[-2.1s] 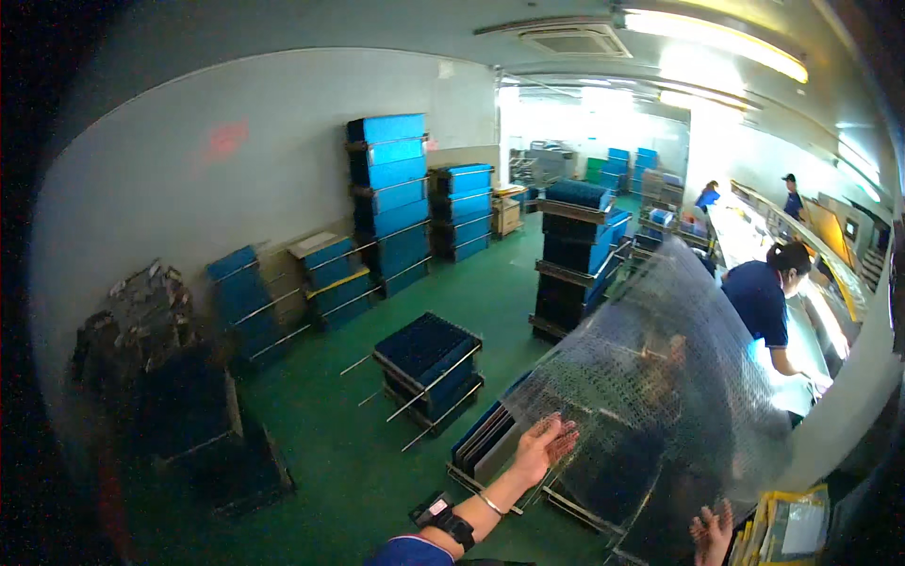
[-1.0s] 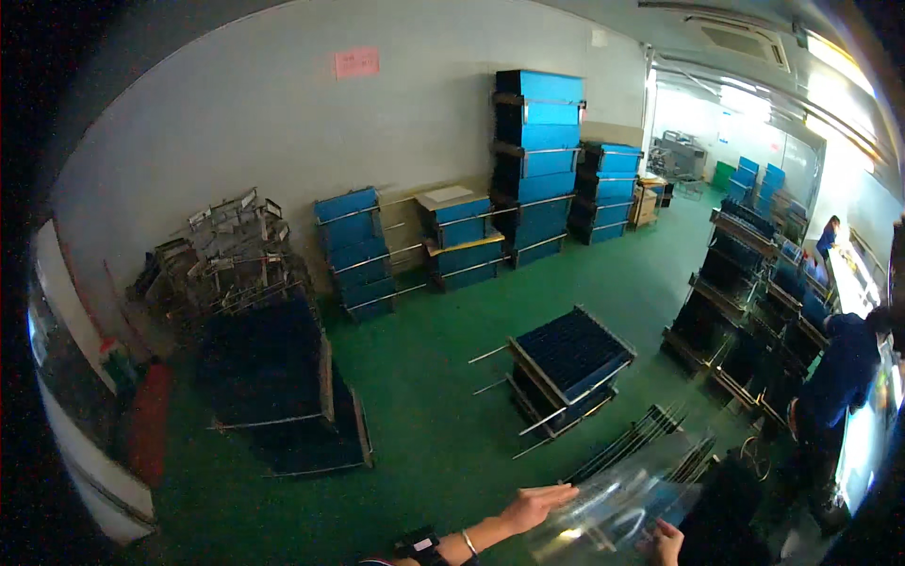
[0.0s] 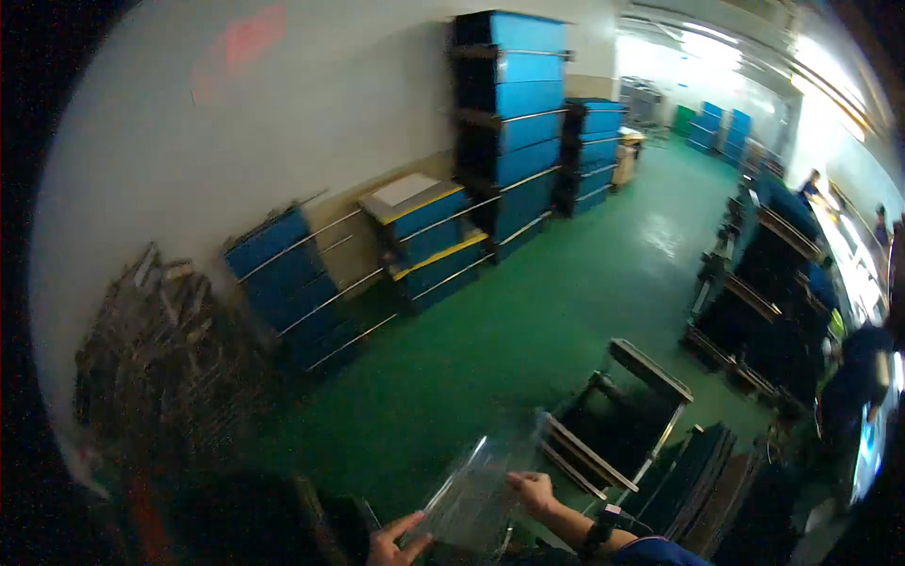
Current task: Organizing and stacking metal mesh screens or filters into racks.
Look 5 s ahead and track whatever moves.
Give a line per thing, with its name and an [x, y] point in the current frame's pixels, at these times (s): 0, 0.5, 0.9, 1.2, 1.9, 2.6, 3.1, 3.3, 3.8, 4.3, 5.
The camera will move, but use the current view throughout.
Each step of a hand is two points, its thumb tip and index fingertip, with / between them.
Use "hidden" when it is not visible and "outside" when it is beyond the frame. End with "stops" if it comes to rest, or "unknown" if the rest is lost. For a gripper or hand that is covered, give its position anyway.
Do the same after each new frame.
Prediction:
clear patterned film sheet: [478, 488] [461, 418] [467, 344] [495, 310] [521, 314] [529, 304] [520, 304] [521, 307] [535, 289] [530, 210] [430, 192]
left hand: [428, 540]/[422, 515] [354, 422]/[356, 417] [372, 325]/[373, 322] [401, 277]/[404, 277] [452, 241]/[455, 243] [475, 239]/[477, 242] [466, 239]/[467, 243] [467, 244]/[468, 247] [472, 239]/[472, 242] [461, 230]/[461, 232] [357, 248]/[352, 253]
right hand: [510, 477]/[511, 482] [505, 394]/[505, 401] [502, 334]/[501, 342] [517, 309]/[515, 318] [541, 318]/[537, 322] [548, 305]/[541, 310] [543, 308]/[537, 310] [538, 306]/[539, 310] [551, 287]/[556, 289] [545, 211]/[549, 215] [448, 183]/[446, 182]

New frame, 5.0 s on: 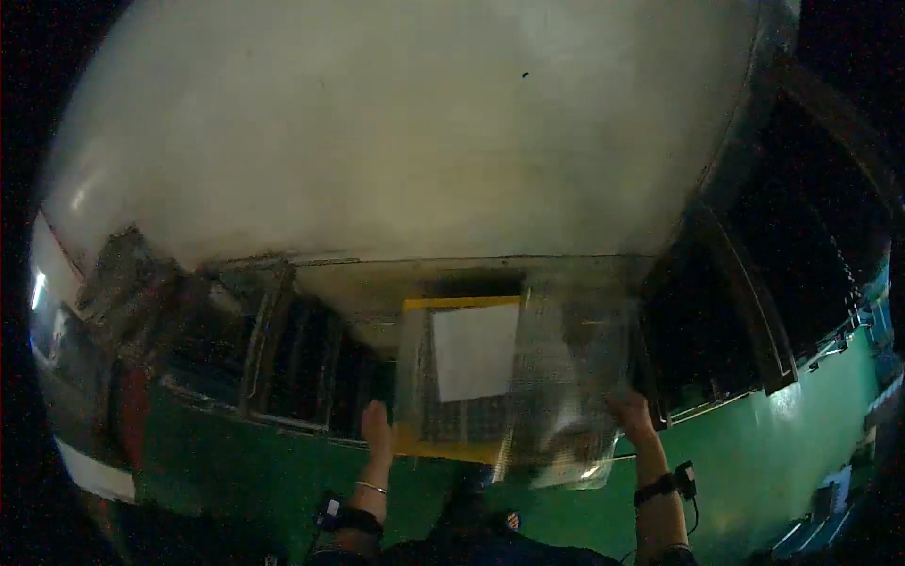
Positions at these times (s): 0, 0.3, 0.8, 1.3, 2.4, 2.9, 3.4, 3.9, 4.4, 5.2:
clear patterned film sheet: [566, 389] [562, 403] [542, 393] [548, 470] outside outside outside [556, 550] [552, 490] [500, 448]
panel rack topped with yellow-edged sleeve and white paper: [488, 375] [488, 398] [469, 403] [473, 469] [572, 536] [578, 532] stops
large yellow-edged sleeve labeled 30206: [529, 415] [529, 415] [529, 415] [529, 415] [529, 415] [513, 401] [509, 435] [525, 409] stops
pink paper sheet: hidden hidden hidden hidden [486, 418] [493, 419] [502, 418] [522, 387] stops
left hand: [376, 406]/[370, 396] [393, 391]/[407, 395] [381, 415]/[398, 419] [400, 441]/[416, 444] [542, 499]/[541, 502] [505, 443]/[508, 447] [470, 464]/[461, 452] [507, 525]/[516, 490] [480, 483]/[483, 469] [445, 473]/[445, 471]
right hand: [606, 403]/[608, 389] [607, 402]/[607, 397] [592, 407]/[589, 399] [584, 498]/[583, 495] outside outside outside outside [574, 515]/[572, 517] [559, 519]/[567, 515]

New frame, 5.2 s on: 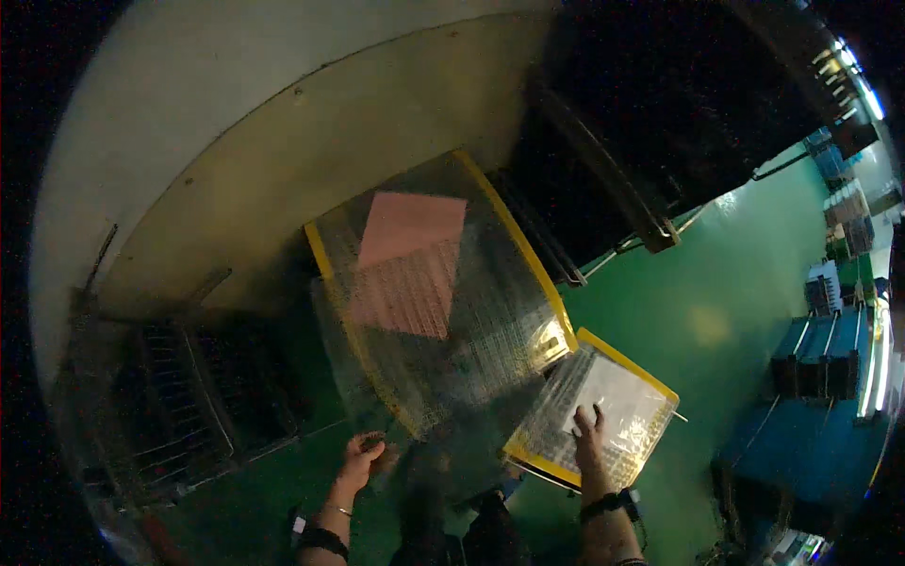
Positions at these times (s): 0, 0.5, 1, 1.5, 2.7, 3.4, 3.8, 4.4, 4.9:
clear patterned film sheet: [445, 361] [452, 367] [531, 364] [651, 397] [623, 435] [568, 471] [528, 460] [513, 429] [527, 407]
pink paper sheet: [409, 262] [409, 262] [409, 262] [409, 262] [420, 265] [432, 254] [460, 303] [477, 319] [490, 301]
left hand: [390, 437]/[389, 431] [387, 452]/[380, 436] [530, 469]/[531, 440] [465, 406]/[469, 378] [446, 330]/[422, 329] [434, 322]/[420, 311] [466, 371]/[447, 358] [451, 371]/[456, 361] [502, 383]/[499, 370]
right hand: [574, 421]/[581, 408] [530, 404]/[530, 390] [535, 433]/[531, 429] [622, 479]/[625, 470] [621, 528]/[615, 520] [615, 545]/[608, 536] [583, 521]/[579, 514] [563, 502]/[561, 490] [519, 430]/[529, 403]

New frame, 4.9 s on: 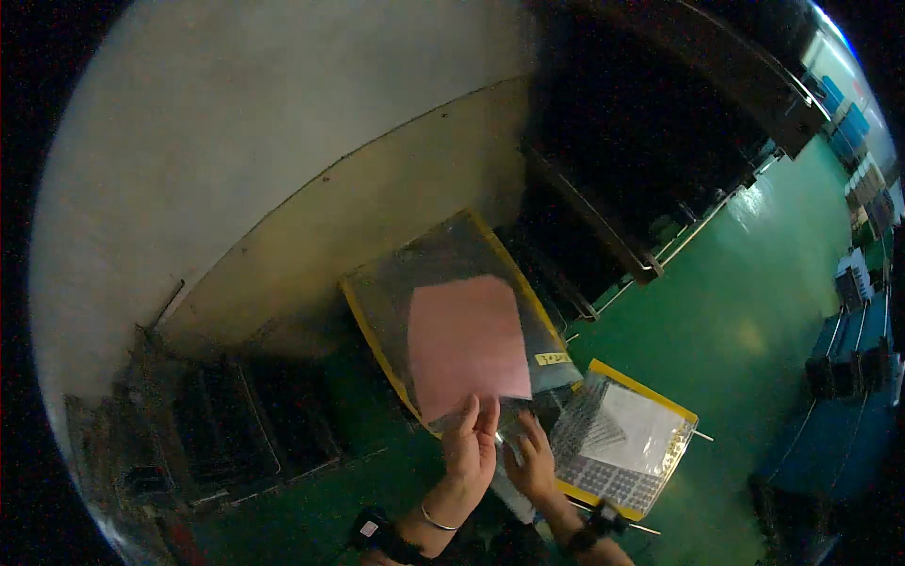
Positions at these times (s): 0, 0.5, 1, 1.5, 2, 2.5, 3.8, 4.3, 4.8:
clear patterned film sheet: [516, 432] [501, 410] [451, 361] [466, 344] [455, 348] [459, 360] hidden hidden hidden
panel rack topped with yellow-edged sleeve and white paper: [618, 440] [618, 440] [618, 440] [618, 440] [618, 440] [618, 440] [611, 451] [551, 464] [430, 406]
large yellow-edged sleeve labeled 30206: [455, 318] [455, 318] [455, 318] [467, 332] [456, 343] [459, 358] [459, 325] [459, 325] hidden
pink paper sheet: [468, 344] [480, 379] [473, 380] [483, 371] [479, 371] [503, 367] [480, 284] [480, 284] hidden
left hand: [471, 406]/[471, 396] [481, 431]/[485, 428] [484, 431]/[487, 428] [440, 446]/[444, 452] [412, 413]/[412, 417] [416, 431]/[416, 425] [556, 439]/[549, 432] [465, 484]/[464, 470] [364, 458]/[356, 439]
right hand: [511, 451]/[517, 428] [542, 473]/[537, 472] [510, 441]/[506, 438] [505, 429]/[507, 421] [497, 421]/[500, 418] [572, 408]/[565, 395] [658, 471]/[655, 474] [643, 483]/[651, 476] [559, 364]/[557, 360]

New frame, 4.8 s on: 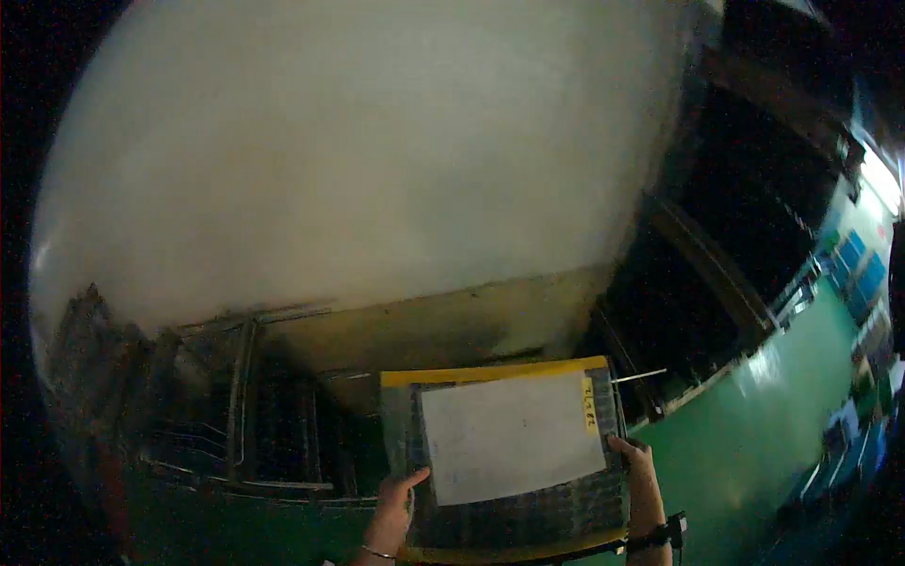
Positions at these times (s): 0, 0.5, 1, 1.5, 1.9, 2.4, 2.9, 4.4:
panel rack topped with yellow-edged sleeve and white paper: [509, 460] [519, 502] outside stops
left hand: [424, 493]/[421, 475] [463, 535]/[449, 520] outside unknown
right hand: [614, 445]/[609, 445] [622, 469]/[620, 466] outside outside unknown

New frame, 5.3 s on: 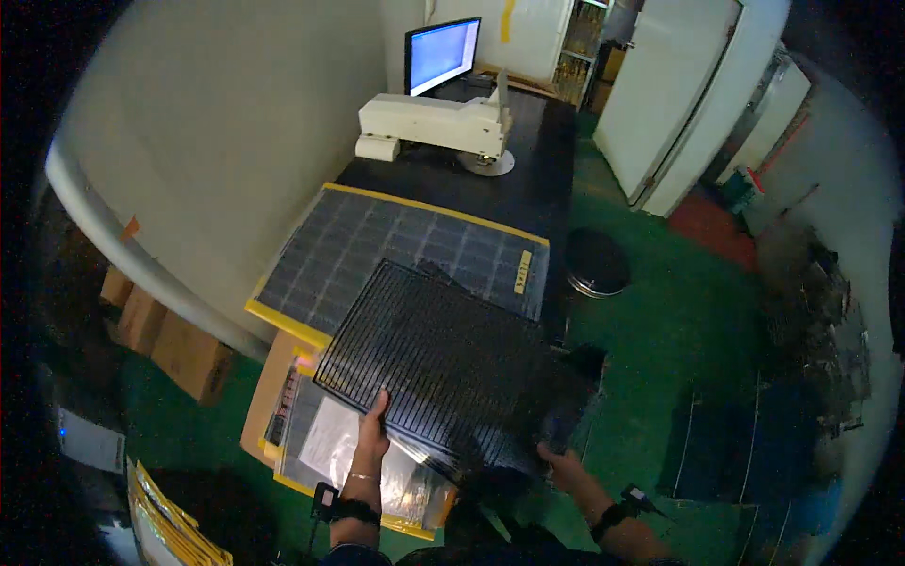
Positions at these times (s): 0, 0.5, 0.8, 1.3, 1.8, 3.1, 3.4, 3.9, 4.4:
stack of dark mesh-patterned sheets: [452, 375] [497, 390] [652, 461] outside hidden hidden hidden hidden hidden
left hand: [385, 396]/[392, 388] [426, 427]/[420, 422] [553, 457]/[552, 453] [704, 544]/[697, 544] outside outside unknown
right hand: [539, 448]/[542, 438] [567, 465]/[567, 454] [637, 526]/[639, 518] outside outside outside outside unknown

